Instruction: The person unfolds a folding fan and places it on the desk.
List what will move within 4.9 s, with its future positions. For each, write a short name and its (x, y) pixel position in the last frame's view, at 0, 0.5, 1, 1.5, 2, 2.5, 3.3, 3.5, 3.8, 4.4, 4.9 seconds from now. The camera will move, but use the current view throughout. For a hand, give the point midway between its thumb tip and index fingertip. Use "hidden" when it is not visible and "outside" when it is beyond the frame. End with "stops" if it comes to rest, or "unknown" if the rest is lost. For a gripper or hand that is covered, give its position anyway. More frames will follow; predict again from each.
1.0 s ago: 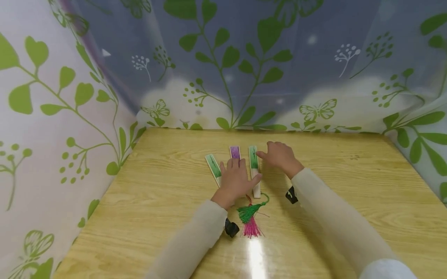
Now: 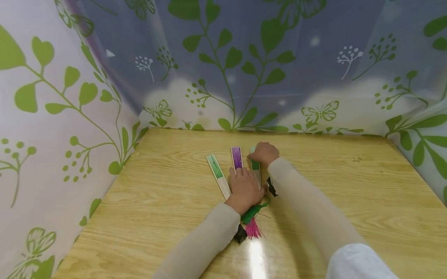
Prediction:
green folding fan with green tassel: (256, 169) (256, 169) (256, 168) (256, 162) (256, 159) (251, 158) (252, 156) (253, 158) (249, 160) (248, 164) (248, 166)
left hand: (255, 176) (255, 179) (255, 180) (254, 175) (254, 171) (248, 167) (247, 164) (249, 164) (247, 166) (244, 168) (245, 170)
right hand: (251, 158) (251, 158) (254, 158) (255, 150) (254, 146) (253, 145) (254, 148) (255, 149) (252, 152) (251, 156) (251, 158)

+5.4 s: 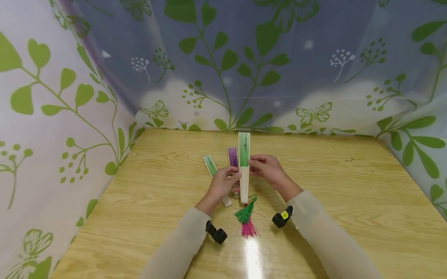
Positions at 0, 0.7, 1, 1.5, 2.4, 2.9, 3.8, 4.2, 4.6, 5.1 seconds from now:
green folding fan with green tassel: (244, 166) (245, 163) (245, 161) (243, 158) (241, 155) (240, 155) (238, 152) stops
left hand: (241, 171) (241, 169) (240, 169) (235, 166) (230, 165) (228, 166) (224, 163) (223, 161) stops
right hand: (248, 158) (251, 157) (253, 156) (256, 156) (259, 156) (259, 156) (262, 158) stops

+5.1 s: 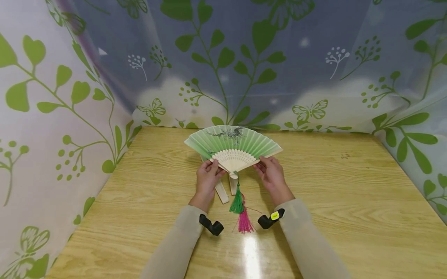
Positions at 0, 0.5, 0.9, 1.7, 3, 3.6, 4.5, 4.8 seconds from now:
green folding fan with green tassel: (234, 148) (232, 148) (231, 148) (231, 146) (258, 140) (286, 140) (311, 150) (313, 155)
left hand: (218, 159) (216, 159) (215, 159) (214, 159) (236, 151) (261, 147) (288, 152) (288, 156)
right hand: (260, 157) (260, 158) (259, 158) (262, 158) (285, 159) (313, 160) (337, 169) (338, 172)

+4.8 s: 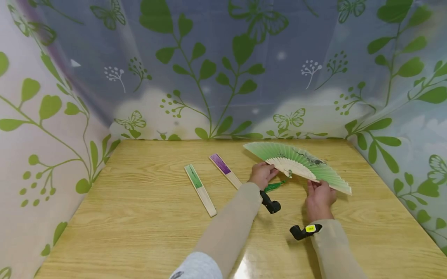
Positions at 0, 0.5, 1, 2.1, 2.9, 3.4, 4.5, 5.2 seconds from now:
left hand: (272, 162) (267, 158) (270, 156) (259, 147) (234, 152) (221, 161) (218, 165) (224, 162)
right hand: (318, 176) (322, 179) (323, 180) (308, 167) (260, 155) (239, 168) (235, 183) (237, 188)

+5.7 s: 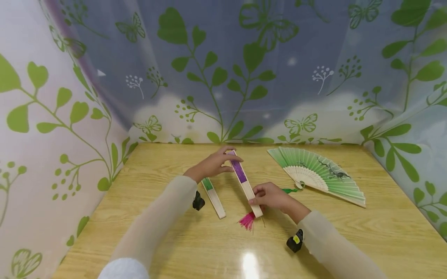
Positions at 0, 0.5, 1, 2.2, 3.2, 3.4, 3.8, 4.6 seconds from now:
purple folding fan with pink tassel: (244, 182) (247, 180) (245, 180) (245, 180) (242, 175) (241, 175) (240, 174) (241, 171)
left hand: (238, 164) (239, 164) (240, 174) (241, 182) (238, 178) stops
right hand: (248, 197) (248, 197) (243, 196) (244, 188) (244, 184) (243, 183) (242, 182) (245, 180)

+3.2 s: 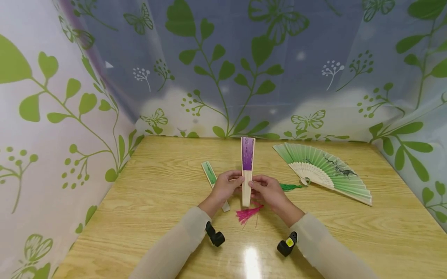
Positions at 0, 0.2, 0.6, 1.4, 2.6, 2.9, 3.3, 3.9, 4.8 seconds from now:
purple folding fan with pink tassel: (247, 170) (246, 171) (245, 170) (246, 166) (247, 163) (248, 161) (247, 160) (246, 158) (246, 155)
left hand: (243, 173) (243, 174) (242, 174) (242, 172) (243, 174) (242, 172) (239, 172) (236, 170) (233, 167)
right hand: (248, 179) (248, 179) (247, 178) (250, 176) (254, 173) (256, 172) stops

